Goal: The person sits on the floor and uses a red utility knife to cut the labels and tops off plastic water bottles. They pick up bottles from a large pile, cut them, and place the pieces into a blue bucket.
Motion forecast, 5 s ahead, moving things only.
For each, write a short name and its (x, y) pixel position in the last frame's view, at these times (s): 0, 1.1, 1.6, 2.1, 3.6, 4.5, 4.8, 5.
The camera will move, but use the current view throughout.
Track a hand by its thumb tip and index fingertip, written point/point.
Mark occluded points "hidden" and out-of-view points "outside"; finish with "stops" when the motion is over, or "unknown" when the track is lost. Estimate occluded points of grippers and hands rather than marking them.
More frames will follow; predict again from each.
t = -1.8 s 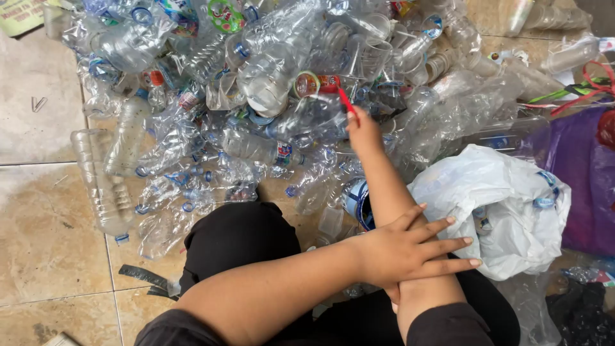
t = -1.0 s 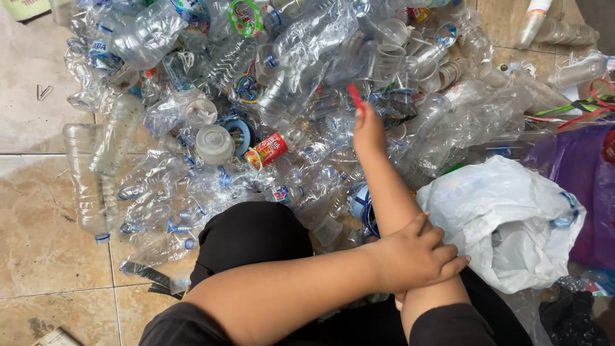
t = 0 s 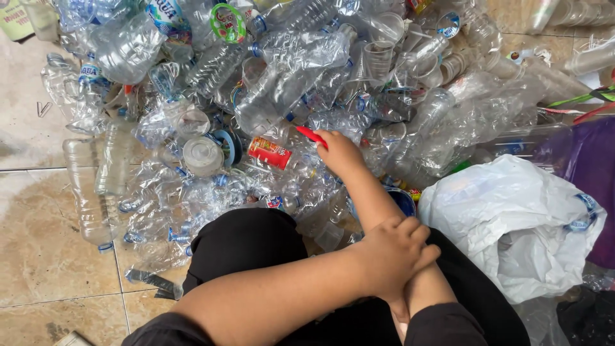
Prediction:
red utility knife: (308, 135) (446, 188) (432, 184) (420, 179) (458, 201) (473, 185) (508, 187) (507, 199)
clear water bottle with blue neck ring: hidden hidden hidden hidden (421, 199) (446, 179) (463, 173) (463, 184)
blue and pink Aqua label: hidden hidden hidden hidden (418, 197) (448, 179) (465, 176) (463, 186)
left hand: (396, 319)/(427, 250) (313, 127)/(308, 124) (292, 109)/(283, 110) (292, 116)/(287, 109) (412, 164)/(401, 155) (368, 147)/(350, 158) (403, 171)/(384, 158) (452, 182)/(444, 144)
right hand: (321, 146)/(316, 132) (454, 211)/(458, 191) (444, 206)/(444, 185) (432, 196)/(432, 178) (430, 239)/(449, 220) (458, 216)/(498, 199) (464, 225)/(499, 198) (457, 234)/(490, 205)

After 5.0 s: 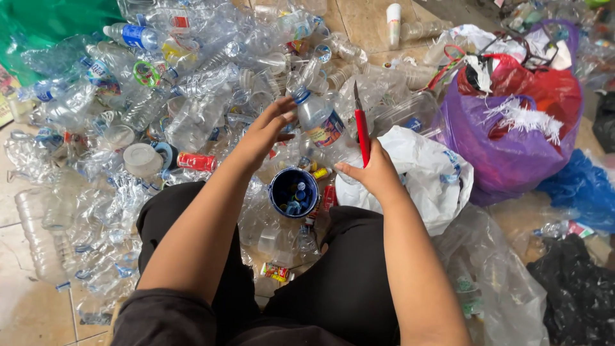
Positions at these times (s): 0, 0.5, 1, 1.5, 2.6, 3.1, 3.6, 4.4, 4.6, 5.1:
red utility knife: (361, 130) (332, 135) (307, 157) (291, 162) (281, 177) (289, 169) (299, 159) (325, 148) (339, 143) (362, 138)
clear water bottle with blue neck ring: (325, 128) (281, 133) (252, 131) (259, 133) (252, 147) (263, 150) (274, 149) (293, 174) (295, 176) (282, 177)
blue and pink Aqua label: (326, 130) (278, 132) (252, 129) (260, 137) (248, 134) (259, 136) (269, 139) (293, 160) (297, 160) (316, 151)
left hand: (290, 114)/(291, 97) (269, 105)/(261, 94) (241, 93)/(242, 84) (258, 101)/(258, 89) (226, 89)/(240, 83) (232, 92)/(250, 85) (244, 97)/(258, 88) (286, 114)/(286, 116) (285, 116)/(292, 118) (269, 109)/(292, 111)
right hand: (333, 168)/(360, 142) (324, 153)/(326, 153) (309, 182)/(310, 166) (299, 188)/(300, 160) (296, 195)/(286, 170) (299, 188)/(295, 160) (306, 176)/(306, 150) (307, 162)/(311, 166) (320, 157)/(320, 160) (342, 154)/(343, 156)

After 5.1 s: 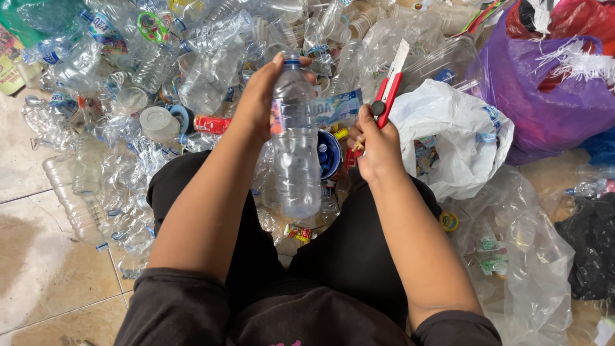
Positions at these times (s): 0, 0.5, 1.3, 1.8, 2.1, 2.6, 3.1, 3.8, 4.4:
red utility knife: (388, 91) (477, 112) (429, 97) (318, 120) (319, 122) (301, 145) (329, 122) (323, 142) (325, 174)
clear water bottle with blue neck ring: (296, 139) (250, 107) (264, 91) (275, 91) (284, 98) (241, 77) (221, 80) (239, 95) (280, 114)
blue and pink Aqua label: (333, 108) (422, 136) hidden hidden hidden hidden hidden hidden hidden
left hand: (279, 58)/(306, 60) (187, 34)/(216, 24) (275, 48)/(270, 26) (285, 64)/(280, 39) (295, 71)/(289, 42) (190, 24)/(193, 6) (129, 24)/(151, 19) (173, 8)/(191, 14) (211, 27)/(248, 35)
right hand: (364, 111)/(364, 113) (464, 134)/(473, 140) (422, 112)/(417, 115) (316, 147)/(325, 121) (317, 147)/(325, 122) (307, 165)/(309, 146) (331, 131)/(340, 123) (314, 148)/(335, 142) (315, 113)/(298, 123)

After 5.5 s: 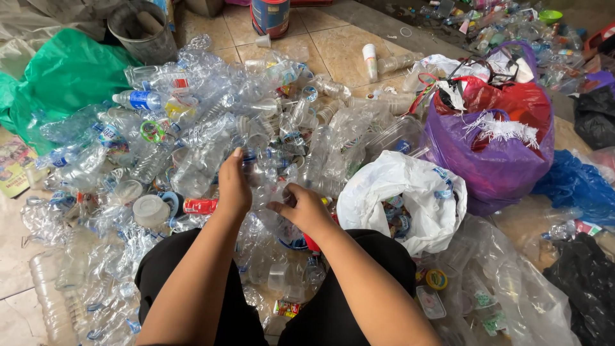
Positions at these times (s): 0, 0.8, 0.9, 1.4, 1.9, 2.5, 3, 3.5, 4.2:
clear water bottle with blue neck ring: (272, 190) (274, 203) (274, 205) (277, 198) (272, 190) (286, 204) (290, 223) (291, 183) (282, 212)
left hand: (240, 151)/(255, 157) (273, 174)/(272, 188) (274, 181)/(278, 189) (270, 173)/(279, 172) (258, 158)/(267, 174) (293, 179)/(298, 201) (290, 199)/(311, 217) (245, 152)/(252, 146) (289, 177)/(281, 189)
right hand: (268, 207)/(286, 201) (261, 237)/(273, 202) (260, 238)/(270, 206) (260, 221)/(270, 193) (266, 212)/(283, 195) (277, 223)/(294, 224) (295, 234)/(298, 230) (341, 167)/(339, 153) (290, 226)/(287, 211)

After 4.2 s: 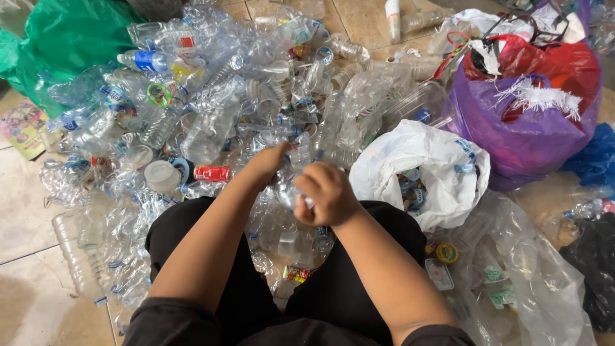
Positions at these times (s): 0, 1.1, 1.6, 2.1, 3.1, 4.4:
red utility knife: (314, 205) (314, 205) (314, 205) (314, 205) (314, 205) (306, 185)
clear water bottle with blue neck ring: (291, 183) (147, 107) hidden hidden hidden hidden
clear bottle with dark blue label: (150, 61) (150, 61) (150, 61) (150, 61) (150, 61) (202, 64)
white bottle cap: (121, 58) (121, 58) (121, 58) (121, 58) (121, 58) (227, 12)
left hand: (300, 146)/(291, 159) (127, 101)/(133, 99) (323, 172)/(309, 138) (312, 137)/(323, 97) (156, 102)/(144, 90) (169, 71)/(182, 74)
right hand: (300, 198)/(297, 183) (379, 129)/(344, 118) (372, 140)/(319, 129) (332, 133)/(315, 141) (321, 165)/(312, 155) (300, 199)/(307, 194)

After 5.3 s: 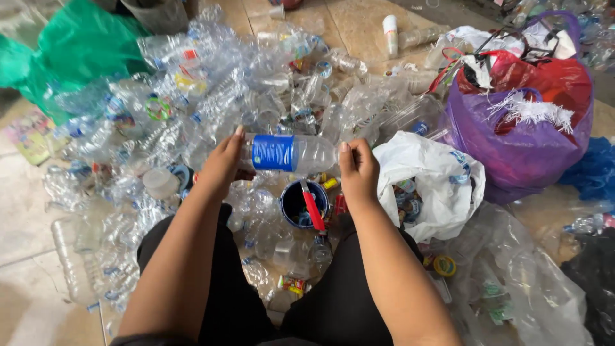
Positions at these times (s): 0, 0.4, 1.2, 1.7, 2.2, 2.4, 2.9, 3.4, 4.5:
red utility knife: (312, 209) (312, 209) (320, 199) (323, 197) (324, 167) (346, 138) (364, 134) (310, 164) (284, 182)
clear bottle with dark blue label: (288, 154) (279, 159) (266, 110) (242, 78) (270, 90) (298, 98) (332, 136) (290, 182) (254, 147)
white bottle cap: (343, 157) (332, 163) hidden hidden hidden hidden hidden hidden hidden
left hand: (244, 129)/(246, 138) (236, 130)/(228, 152) (218, 114)/(223, 121) (217, 107)/(224, 111) (267, 118)/(265, 118) (277, 133)/(277, 127) (309, 184)/(304, 152) (280, 153)/(279, 131) (236, 123)/(231, 120)
right hand: (344, 146)/(341, 155) (333, 168)/(333, 153) (328, 205)/(332, 197) (322, 211)/(337, 201) (323, 159)/(317, 174) (345, 131)/(337, 139) (329, 147)/(344, 146) (281, 196)/(307, 178) (289, 195)/(296, 180)

